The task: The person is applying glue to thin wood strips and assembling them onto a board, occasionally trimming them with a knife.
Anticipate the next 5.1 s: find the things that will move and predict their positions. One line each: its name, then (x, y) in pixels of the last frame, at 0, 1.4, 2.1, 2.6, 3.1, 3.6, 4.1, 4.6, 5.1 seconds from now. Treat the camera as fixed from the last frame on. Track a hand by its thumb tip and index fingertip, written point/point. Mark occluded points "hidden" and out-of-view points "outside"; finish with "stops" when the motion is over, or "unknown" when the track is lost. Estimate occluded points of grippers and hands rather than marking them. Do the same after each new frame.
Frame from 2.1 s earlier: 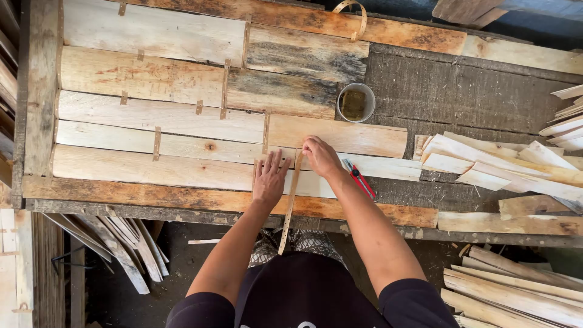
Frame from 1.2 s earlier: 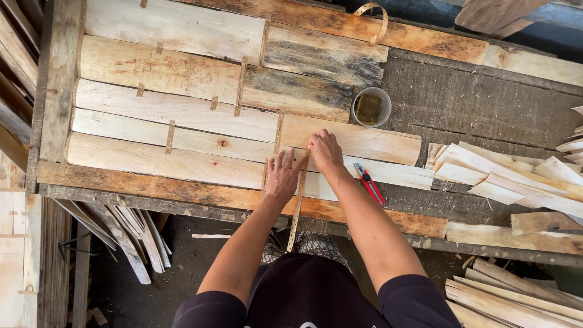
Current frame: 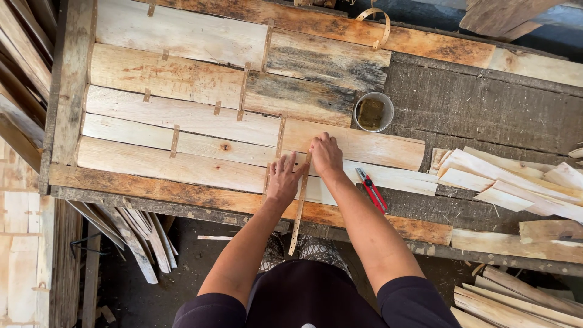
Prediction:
left hand: (291, 179)/(306, 164) (291, 178)/(303, 165) (290, 179)/(297, 154) stops
right hand: (309, 149)/(313, 149) (306, 150)/(316, 146) (306, 156)/(317, 148) (303, 159)/(316, 146) (303, 165)/(317, 147) (307, 161)/(315, 157) (308, 157)/(316, 163) (302, 168)/(318, 161) (299, 174)/(316, 162)

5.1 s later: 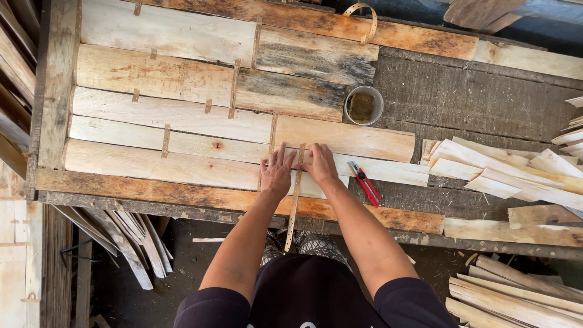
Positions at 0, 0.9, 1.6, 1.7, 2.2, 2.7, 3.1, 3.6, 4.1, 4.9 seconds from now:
left hand: (284, 171)/(294, 151) (290, 172)/(293, 150) (289, 172)/(292, 150) (288, 172)/(291, 150) (288, 171)/(292, 148) (288, 170)/(292, 148) (285, 171)/(291, 148) (288, 170)/(288, 145) (305, 196)/(290, 196) (306, 198)/(298, 202)
right hand: (294, 168)/(311, 155) (297, 178)/(310, 158) (298, 170)/(313, 158) (299, 166)/(314, 159) (299, 156)/(314, 155) (300, 148)/(305, 149) (301, 140)/(304, 141) (297, 174)/(309, 152) stops

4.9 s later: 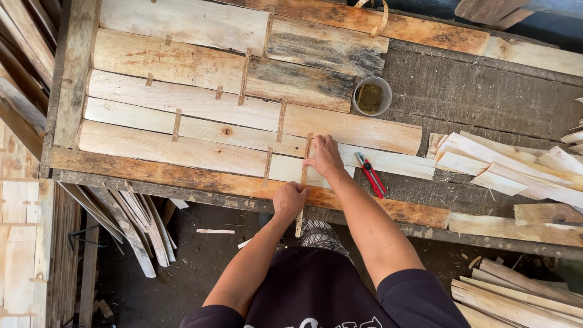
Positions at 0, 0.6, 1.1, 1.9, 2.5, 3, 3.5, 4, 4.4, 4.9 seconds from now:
long strip of brown perforated paper tape: (303, 186) (304, 186) (303, 188) (309, 186) (292, 201) (290, 198) (286, 201) (269, 197) (283, 162) hidden
clear plastic cup with brown sponge: (372, 96) (372, 96) (372, 96) (372, 96) (372, 96) (372, 96) (372, 96) (372, 96) (372, 96) (361, 105)
left hand: (309, 189)/(301, 193) (306, 183)/(301, 187) (306, 183)/(302, 189) (314, 188)/(309, 189) (294, 182)/(290, 183) (288, 178)/(285, 181) (283, 182)/(280, 187) (269, 184)/(269, 183) (280, 160)/(281, 158) (285, 145)/(275, 128)
right hand: (302, 165)/(315, 142) (302, 165)/(315, 147) (301, 169)/(315, 148) (301, 169)/(318, 143) (303, 169)/(317, 150) (312, 167)/(315, 161) (309, 190)/(312, 188) (300, 217)/(298, 215) (326, 185)/(325, 181) (373, 121)/(379, 116)

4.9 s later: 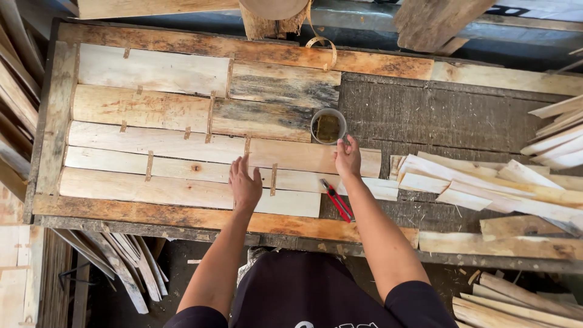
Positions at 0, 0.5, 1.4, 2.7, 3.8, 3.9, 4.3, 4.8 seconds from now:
clear plastic cup with brown sponge: (328, 127) (325, 128) (290, 180) stops
red utility knife: (338, 200) (338, 200) (325, 194) (325, 104) (301, 85) (287, 85) (263, 91) (256, 87)
left hand: (257, 169)/(245, 154) (268, 173)/(265, 166) (268, 154)/(269, 152) (284, 119)/(270, 96) (262, 115)/(246, 86) stops
right hand: (340, 140)/(346, 136) (335, 136)/(338, 131) (322, 203)/(326, 190) (321, 110)/(327, 104) (305, 93)/(302, 85) (293, 95)/(288, 86) (271, 101)/(262, 94) (266, 96)/(257, 89)

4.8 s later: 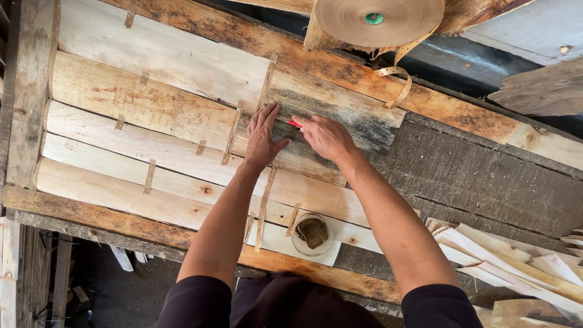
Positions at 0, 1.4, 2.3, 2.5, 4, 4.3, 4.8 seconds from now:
red utility knife: (295, 124) (306, 125) (328, 132) (329, 132) stops
left hand: (290, 144)/(276, 105) (285, 137)/(290, 107) (285, 137)/(290, 108) (275, 135)/(300, 111) (316, 146)/(319, 117) stops
right hand: (304, 130)/(293, 115) (316, 130)/(305, 120) (338, 138)/(328, 127) (338, 138)/(330, 128) (338, 137)/(335, 133) stops

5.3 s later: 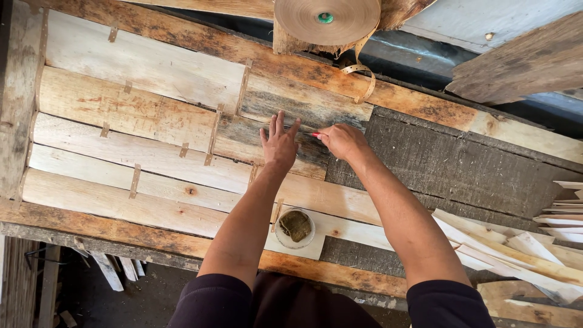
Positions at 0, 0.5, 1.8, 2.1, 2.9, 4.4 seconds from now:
red utility knife: (318, 136) (320, 136) (331, 138) (332, 139) (352, 144) (323, 136)
right hand: (319, 136)/(320, 133) (324, 136)/(324, 133) (335, 139)/(331, 136) (336, 140)/(332, 137) (355, 147)/(353, 148) (326, 138)/(327, 136)

